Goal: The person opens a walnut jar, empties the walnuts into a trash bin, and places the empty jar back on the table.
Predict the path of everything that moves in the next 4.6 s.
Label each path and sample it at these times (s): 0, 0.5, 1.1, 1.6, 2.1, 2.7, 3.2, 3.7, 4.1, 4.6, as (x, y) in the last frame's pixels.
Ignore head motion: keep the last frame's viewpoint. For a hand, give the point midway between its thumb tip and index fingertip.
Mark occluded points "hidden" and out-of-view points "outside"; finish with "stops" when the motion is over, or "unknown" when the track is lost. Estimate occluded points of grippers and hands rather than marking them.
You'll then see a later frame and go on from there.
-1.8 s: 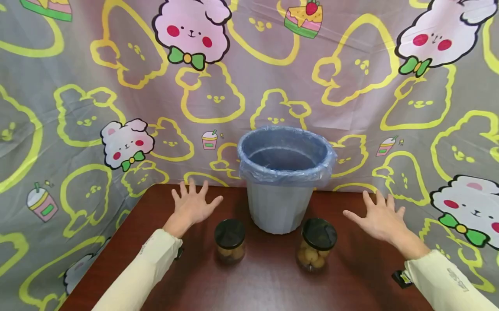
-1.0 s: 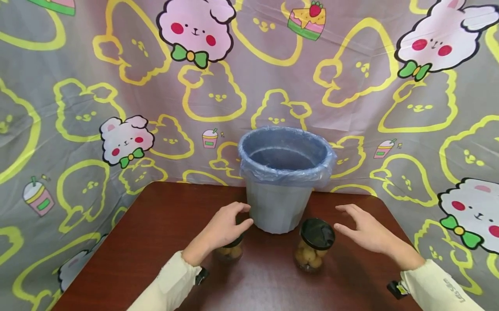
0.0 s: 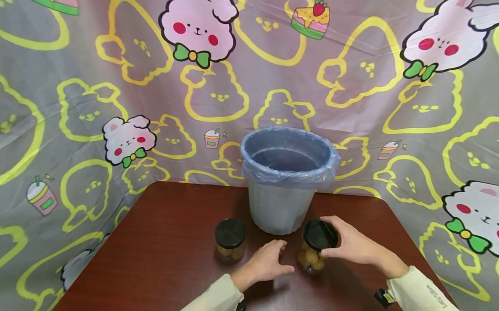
clear plastic jar of walnuts: (314, 253) (315, 252) (312, 252) (312, 250) (310, 246) (302, 243) (297, 243) (297, 246) (295, 240) (293, 240)
black jar lid: (320, 235) (321, 234) (323, 234) (326, 230) (325, 229) (320, 224) (317, 226) (317, 228) (316, 224) (314, 224)
left hand: (291, 258) (298, 258) (303, 257) (303, 255) (301, 255) (294, 254) (289, 253) (288, 257) (286, 249) (286, 250)
right hand: (320, 235) (318, 235) (321, 233) (325, 230) (324, 229) (321, 225) (314, 225) (313, 229) (314, 223) (311, 223)

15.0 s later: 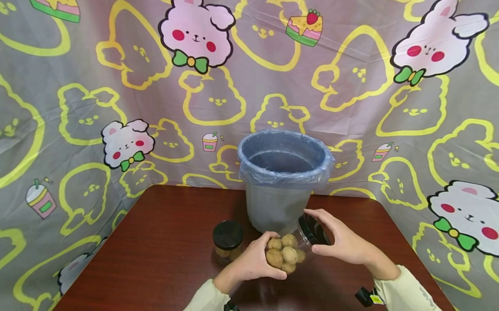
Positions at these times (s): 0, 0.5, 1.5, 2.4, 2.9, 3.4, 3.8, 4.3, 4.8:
clear plastic jar of walnuts: (291, 246) (291, 246) (291, 245) (291, 243) (291, 238) (286, 232) (285, 231) (283, 229) (280, 226)
black jar lid: (313, 231) (313, 230) (314, 229) (321, 226) (331, 222) (336, 222) (336, 223) (340, 222) (347, 224)
left hand: (283, 257) (283, 256) (283, 256) (282, 255) (281, 250) (277, 244) (275, 243) (273, 242) (270, 239)
right hand: (307, 229) (307, 227) (307, 228) (314, 225) (326, 220) (329, 222) (329, 222) (335, 222) (343, 225)

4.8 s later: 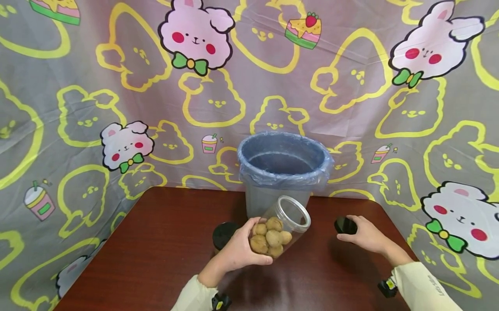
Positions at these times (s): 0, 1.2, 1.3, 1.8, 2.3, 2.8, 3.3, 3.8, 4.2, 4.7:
clear plastic jar of walnuts: (279, 228) (270, 224) (270, 224) (272, 225) (270, 224) (268, 223) (260, 218) (249, 203) (242, 191) (235, 178)
black jar lid: (346, 225) (343, 236) (343, 236) (342, 240) (341, 240) (341, 240) (347, 243) stops
right hand: (342, 227) (341, 237) (341, 237) (340, 241) (339, 242) (340, 240) (342, 219) (342, 193) (340, 173) (331, 155)

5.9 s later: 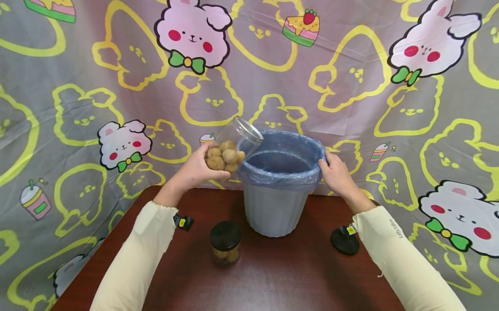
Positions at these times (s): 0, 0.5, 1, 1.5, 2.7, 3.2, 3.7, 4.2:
clear plastic jar of walnuts: (232, 148) (235, 142) (236, 143) (238, 142) (244, 142) stops
left hand: (224, 160) (224, 155) (225, 151) (226, 152) (229, 148) (228, 145) (230, 144) (231, 141)

